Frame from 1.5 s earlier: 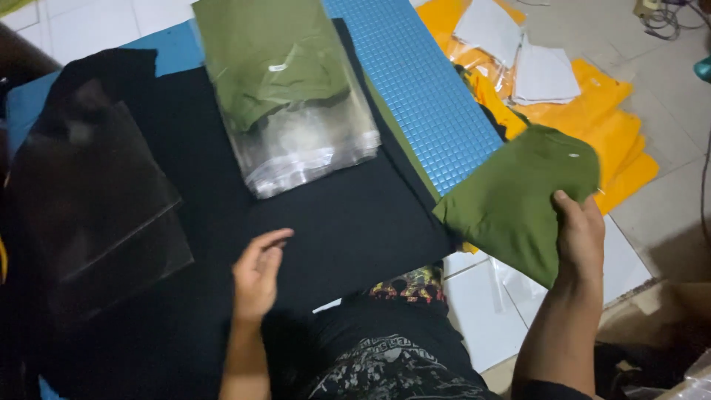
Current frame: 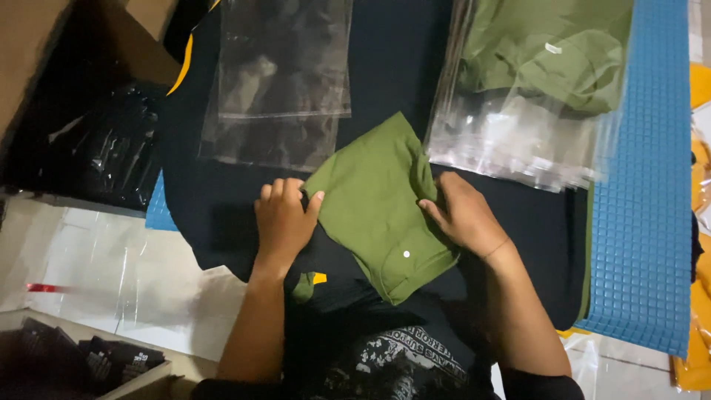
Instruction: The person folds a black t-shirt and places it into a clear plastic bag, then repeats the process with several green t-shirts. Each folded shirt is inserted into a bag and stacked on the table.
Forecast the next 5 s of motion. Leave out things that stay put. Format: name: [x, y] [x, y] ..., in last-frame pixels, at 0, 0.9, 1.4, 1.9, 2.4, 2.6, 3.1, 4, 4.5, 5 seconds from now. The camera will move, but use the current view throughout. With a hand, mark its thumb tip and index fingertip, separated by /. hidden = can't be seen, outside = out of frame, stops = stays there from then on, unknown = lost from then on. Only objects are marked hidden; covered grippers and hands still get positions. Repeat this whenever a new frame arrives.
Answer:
green folded t-shirt: [380, 206] [371, 196] [374, 194] [373, 195] [373, 198] [383, 200] [384, 207] [383, 175] [388, 184] [369, 185]
left hand: [321, 196]/[299, 189] [351, 241]/[335, 223] [359, 259]/[347, 260] [360, 266]/[347, 282] [367, 271]/[352, 257] [360, 257]/[357, 238] [360, 264]/[340, 242] [273, 141]/[276, 126] [270, 121]/[270, 118] [259, 114]/[249, 92]
right hand: [424, 205]/[440, 194] [425, 201]/[444, 188] [445, 218]/[461, 221] [435, 207]/[456, 198] [423, 207]/[437, 200] [430, 183]/[429, 169] [438, 231]/[456, 175] [400, 250]/[397, 216] [425, 239]/[423, 217] [425, 232]/[411, 211]

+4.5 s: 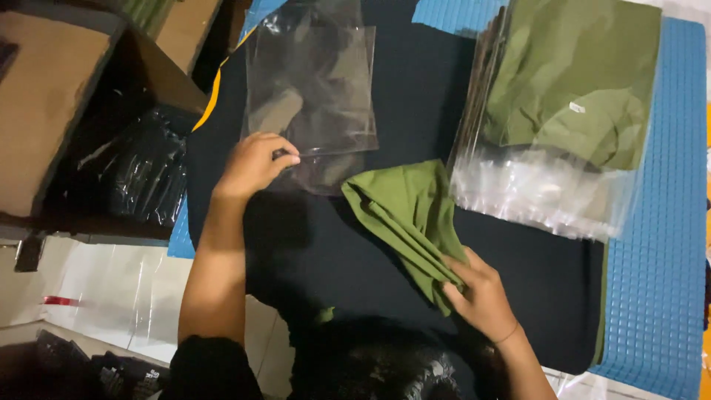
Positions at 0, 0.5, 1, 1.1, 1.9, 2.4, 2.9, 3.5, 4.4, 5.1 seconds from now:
green folded t-shirt: [409, 222] [392, 227] [356, 195] [366, 188] [372, 162] [376, 165] [349, 179] [337, 150] [351, 154] [348, 146]
clear plastic bag: [311, 80] [307, 78] [322, 75] [307, 75] [320, 87] [334, 121] [308, 158] [325, 154] [341, 141] [342, 133]
left hand: [295, 157]/[295, 154] [285, 149]/[277, 129] [316, 164]/[299, 136] [308, 154]/[304, 142] [334, 170]/[343, 152] [253, 205]/[287, 187] [281, 186]/[313, 154] [278, 195]/[304, 164] [243, 169]/[250, 137] [324, 158]/[304, 123]
right hand: [444, 280]/[443, 258] [447, 276]/[434, 257] [425, 231]/[411, 213] [428, 226]/[416, 206] [410, 221]/[400, 196] [421, 225]/[419, 206] [399, 237]/[395, 215] [391, 222]/[379, 196] [369, 221]/[355, 203] [334, 200]/[339, 153]

